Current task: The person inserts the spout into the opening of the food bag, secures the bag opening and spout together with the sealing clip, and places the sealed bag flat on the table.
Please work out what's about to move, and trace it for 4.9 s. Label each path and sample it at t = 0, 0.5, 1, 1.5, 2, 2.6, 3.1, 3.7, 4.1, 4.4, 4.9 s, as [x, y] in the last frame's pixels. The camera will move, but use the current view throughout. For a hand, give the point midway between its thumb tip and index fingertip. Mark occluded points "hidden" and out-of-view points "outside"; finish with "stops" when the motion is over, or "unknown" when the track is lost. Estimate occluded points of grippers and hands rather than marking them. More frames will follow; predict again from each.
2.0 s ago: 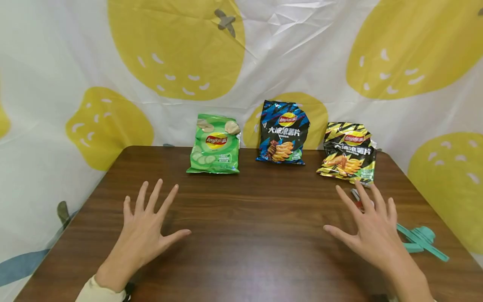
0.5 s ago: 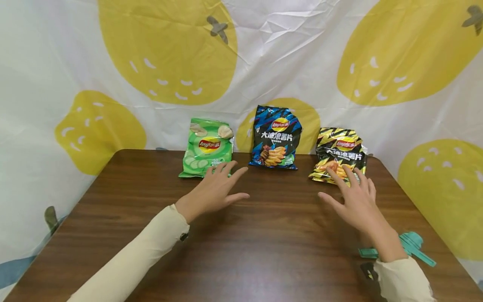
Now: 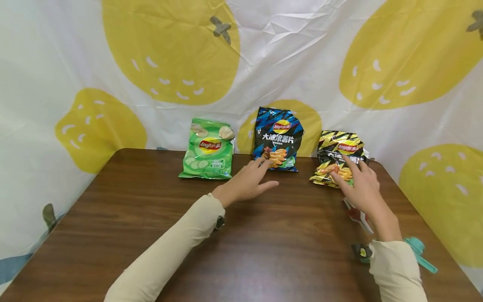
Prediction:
yellow and black chip bag: [340, 158] [340, 158] [341, 162] [330, 169] [329, 167] [323, 159] [307, 156] [280, 172] [264, 196] [258, 211] [256, 215]
left hand: [277, 170] [299, 171] [308, 168] [307, 180] [306, 175] [300, 173] [287, 175] [261, 192] [245, 215] [238, 230] [237, 236]
right hand: [337, 163] [351, 170] [350, 175] [344, 185] [344, 188] [341, 182] [329, 177] [305, 194] [290, 219] [282, 231] [327, 211]

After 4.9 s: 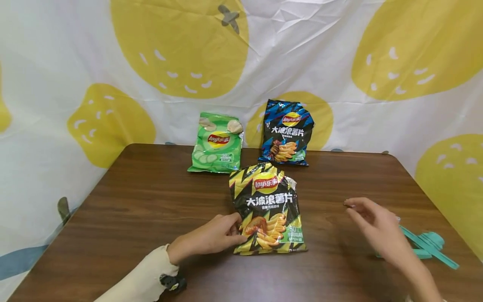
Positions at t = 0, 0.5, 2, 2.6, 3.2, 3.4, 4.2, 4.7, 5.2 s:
grey sealing clip: [369, 211] [367, 211] [278, 243] [262, 254] [259, 252] [264, 251] [262, 274] [268, 255] [265, 255]
red spout: [369, 213] [368, 214] [280, 250] [271, 245] [270, 246] [271, 240] [277, 237] [276, 230] [297, 192]
left hand: [247, 230] [247, 232] [258, 234] [255, 246] [255, 248] [254, 239] [248, 280] [252, 256] [260, 213]
right hand: [340, 204] [364, 210] [281, 236] [262, 243] [262, 248] [263, 241] [270, 228] [271, 221] [293, 186]

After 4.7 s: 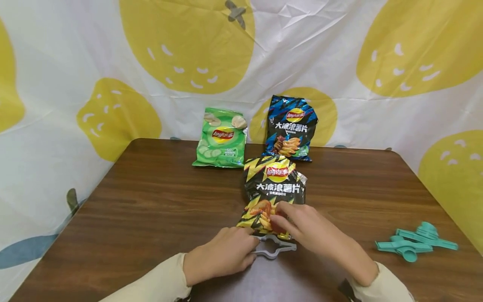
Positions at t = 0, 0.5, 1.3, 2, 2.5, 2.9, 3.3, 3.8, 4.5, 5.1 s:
yellow and black chip bag: [273, 195] [273, 195] [273, 198] [272, 188] [272, 193] [271, 194] [272, 194] [275, 193] [263, 198] [260, 201]
red spout: [278, 222] [300, 185] [308, 166] [300, 164] [299, 164] [299, 166] [298, 167] [295, 165] [285, 167] [278, 169]
left hand: [255, 248] [263, 206] [273, 161] [279, 156] [281, 159] [278, 158] [278, 156] [284, 164] [284, 165] [281, 170]
right hand: [274, 214] [296, 180] [307, 162] [303, 159] [294, 161] [292, 161] [289, 165] [287, 164] [287, 159] [289, 168]

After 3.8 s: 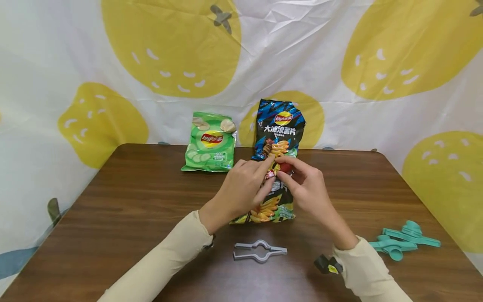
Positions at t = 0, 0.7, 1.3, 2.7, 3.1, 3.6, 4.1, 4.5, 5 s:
yellow and black chip bag: [267, 195] [257, 200] [254, 204] [247, 203] [243, 200] [241, 198] [242, 199] [244, 205] [245, 206]
grey sealing clip: [260, 251] [260, 251] [260, 251] [277, 249] [290, 240] [300, 215] [293, 200] [268, 192] [268, 190]
red spout: [285, 167] [275, 170] [268, 171] [259, 170] [254, 165] [253, 164] [256, 167] [266, 176] [269, 179]
left hand: [274, 166] [274, 168] [272, 173] [263, 171] [258, 165] [257, 164] [260, 168] [268, 179] [269, 180]
right hand: [277, 166] [277, 161] [279, 170] [283, 251] [291, 245] [298, 223] [293, 208] [273, 194] [267, 172]

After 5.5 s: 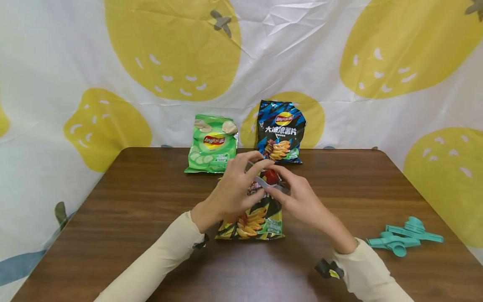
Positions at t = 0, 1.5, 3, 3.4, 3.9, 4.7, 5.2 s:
yellow and black chip bag: [251, 208] [256, 220] [271, 221] [290, 203] [323, 166] [329, 155] [328, 155]
grey sealing clip: [265, 184] [264, 184] [291, 187] [309, 172] [347, 141] [347, 135] [340, 136]
red spout: [271, 176] [276, 185] [296, 184] [315, 168] [354, 137] [351, 130] [347, 134]
left hand: [269, 173] [263, 183] [260, 205] [274, 191] [300, 169] [307, 178] [277, 164]
right hand: [267, 176] [262, 185] [294, 223] [319, 213] [348, 180] [351, 163] [343, 154]

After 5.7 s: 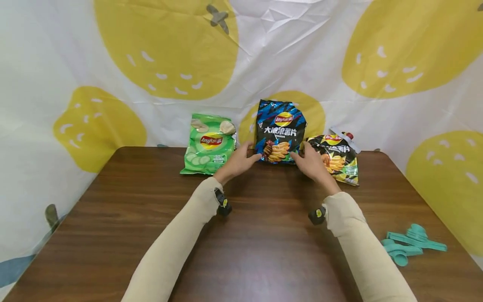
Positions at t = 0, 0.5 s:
right hand: [297, 147] [287, 157]

